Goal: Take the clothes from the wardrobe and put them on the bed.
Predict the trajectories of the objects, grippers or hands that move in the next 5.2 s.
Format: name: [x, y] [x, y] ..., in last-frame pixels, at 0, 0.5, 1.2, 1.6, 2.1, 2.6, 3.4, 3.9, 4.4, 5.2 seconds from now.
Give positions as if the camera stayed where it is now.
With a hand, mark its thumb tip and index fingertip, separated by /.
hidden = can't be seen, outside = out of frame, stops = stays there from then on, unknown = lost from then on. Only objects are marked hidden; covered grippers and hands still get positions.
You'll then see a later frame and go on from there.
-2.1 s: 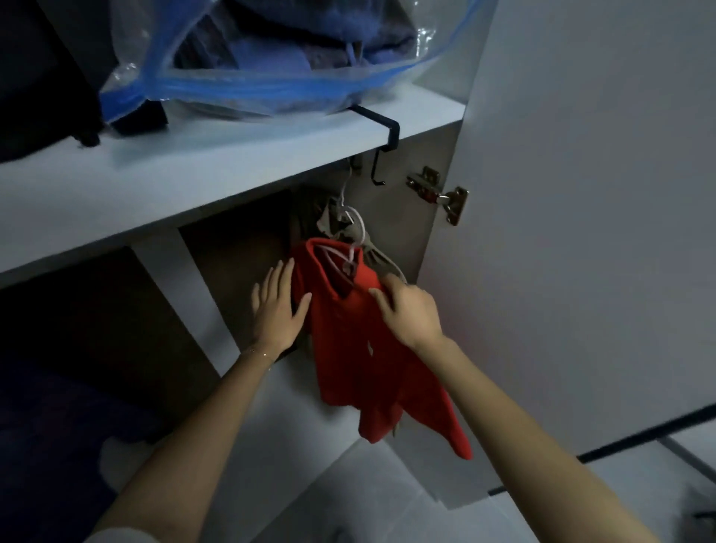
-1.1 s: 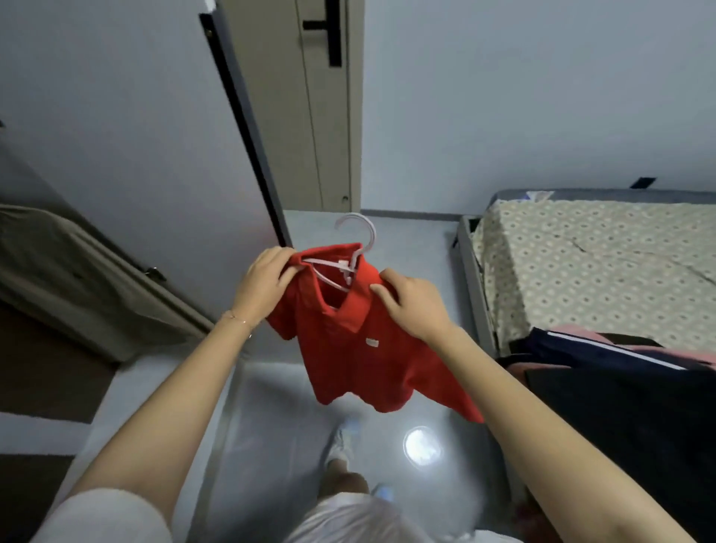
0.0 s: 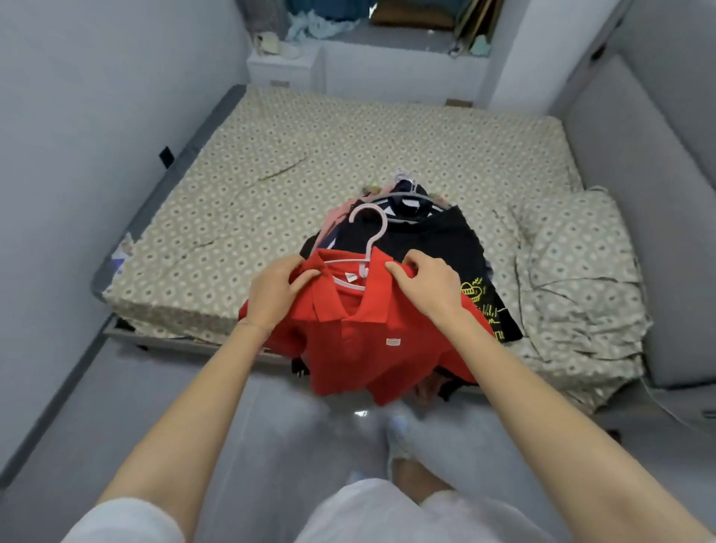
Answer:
red polo shirt on hanger: [360, 336] [406, 283] [403, 275] [400, 288] stops
left hand: [319, 271]/[305, 278] [384, 183]/[377, 185] [390, 174]/[385, 176] [382, 191]/[380, 192] [369, 204]/[366, 194] [338, 221]/[322, 209] outside unknown
right hand: [388, 261]/[405, 273] [452, 174]/[463, 182] [436, 174]/[440, 181] [426, 187]/[429, 193] [413, 200]/[421, 192] [375, 206]/[374, 187] outside outside unknown

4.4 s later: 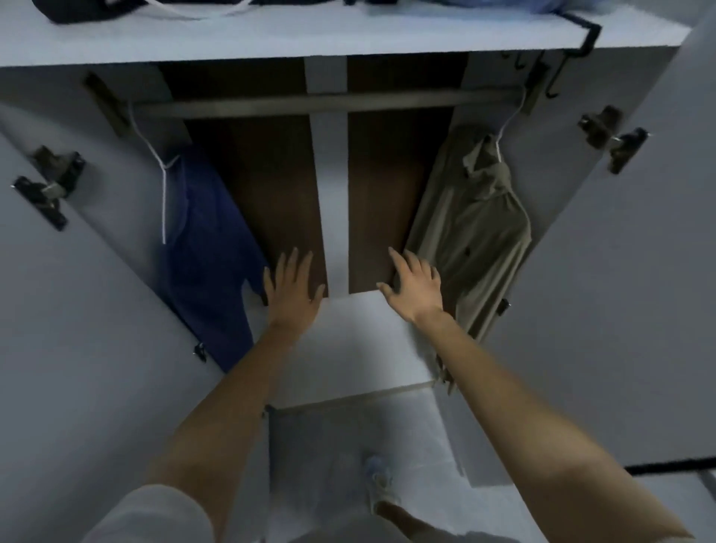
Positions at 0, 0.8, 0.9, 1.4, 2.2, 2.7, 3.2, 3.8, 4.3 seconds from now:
blue trousers on hanger: [210, 257] [210, 257] [225, 260] [226, 258] [320, 272] [367, 300] [476, 426] outside hidden
left hand: [319, 283]/[305, 251] [181, 194]/[159, 182] [172, 188]/[172, 193] [193, 186]/[202, 199] [336, 211]/[338, 220] [411, 238]/[413, 244] [561, 377]/[560, 384] outside unknown
right hand: [381, 281]/[394, 248] [243, 197]/[249, 166] [240, 191]/[245, 162] [256, 188]/[258, 159] [371, 219]/[379, 192] [449, 257]/[466, 265] [596, 433]/[604, 465] unknown

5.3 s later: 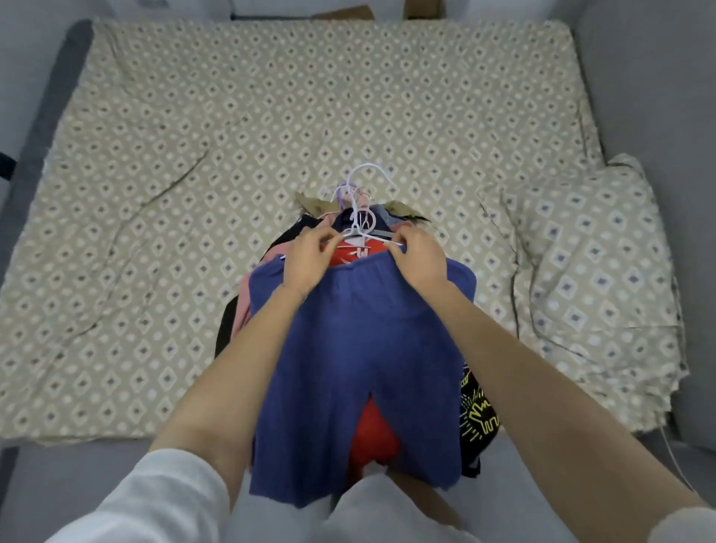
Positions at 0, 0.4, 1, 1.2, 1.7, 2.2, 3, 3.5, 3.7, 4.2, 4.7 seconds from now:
left hand: [339, 239]/[341, 244] [326, 249]/[334, 243] [285, 305]/[268, 278] [238, 369]/[212, 346] outside outside unknown
right hand: [389, 244]/[397, 250] [387, 250]/[384, 257] [324, 287]/[324, 255] [279, 332]/[273, 293] outside outside unknown

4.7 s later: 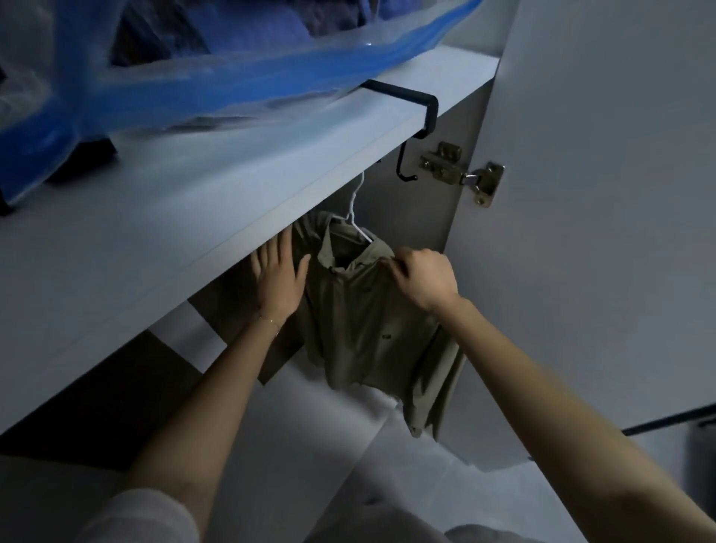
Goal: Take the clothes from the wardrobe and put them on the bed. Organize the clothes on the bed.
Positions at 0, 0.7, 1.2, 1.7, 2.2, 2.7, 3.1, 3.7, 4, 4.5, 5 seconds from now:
olive zip jacket on hanger: [369, 319] [470, 431] outside outside outside hidden hidden hidden outside outside outside
left hand: [307, 256]/[287, 225] [423, 339]/[418, 342] [711, 524]/[692, 521] outside unknown
right hand: [387, 257]/[399, 272] [527, 391]/[539, 400] outside outside unknown

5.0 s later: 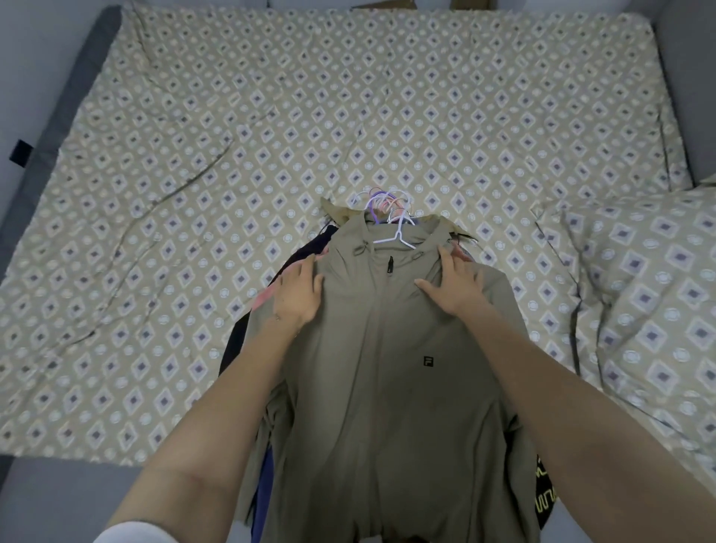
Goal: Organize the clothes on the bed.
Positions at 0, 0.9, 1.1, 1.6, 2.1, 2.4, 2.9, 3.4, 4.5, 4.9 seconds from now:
olive zip jacket on hanger: [380, 381] outside outside outside outside outside outside [79, 374] [168, 343] [154, 356]
left hand: [319, 273]/[313, 254] [160, 466]/[182, 395] outside/[62, 507] outside outside outside outside [11, 249]/[26, 260] [135, 247]/[137, 236] [138, 254]/[139, 231]
right hand: [416, 278]/[443, 245] [322, 446]/[350, 468] outside outside outside outside outside [83, 255]/[91, 261] [194, 245]/[194, 238] [182, 255]/[202, 229]

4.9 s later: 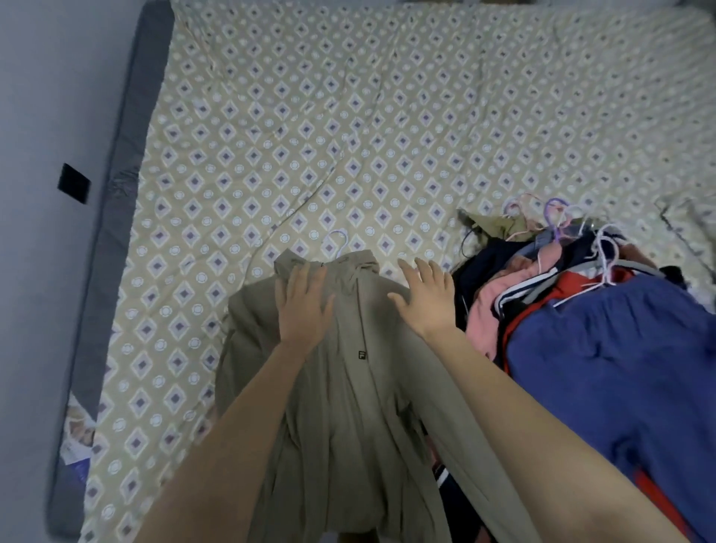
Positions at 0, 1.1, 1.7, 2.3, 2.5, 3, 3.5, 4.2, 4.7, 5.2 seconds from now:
blue trousers on hanger: [626, 375] [626, 375] [626, 375] [626, 375] [583, 402] [634, 428] outside outside outside outside
left hand: [331, 292]/[320, 266] [628, 386]/[599, 342] [549, 323]/[533, 296] [541, 314]/[538, 298] [562, 327]/[568, 319] outside/[705, 371] outside unknown
right hand: [393, 290]/[404, 258] outside [653, 328]/[664, 290] [650, 324]/[657, 290] [667, 324]/[672, 289] outside outside unknown

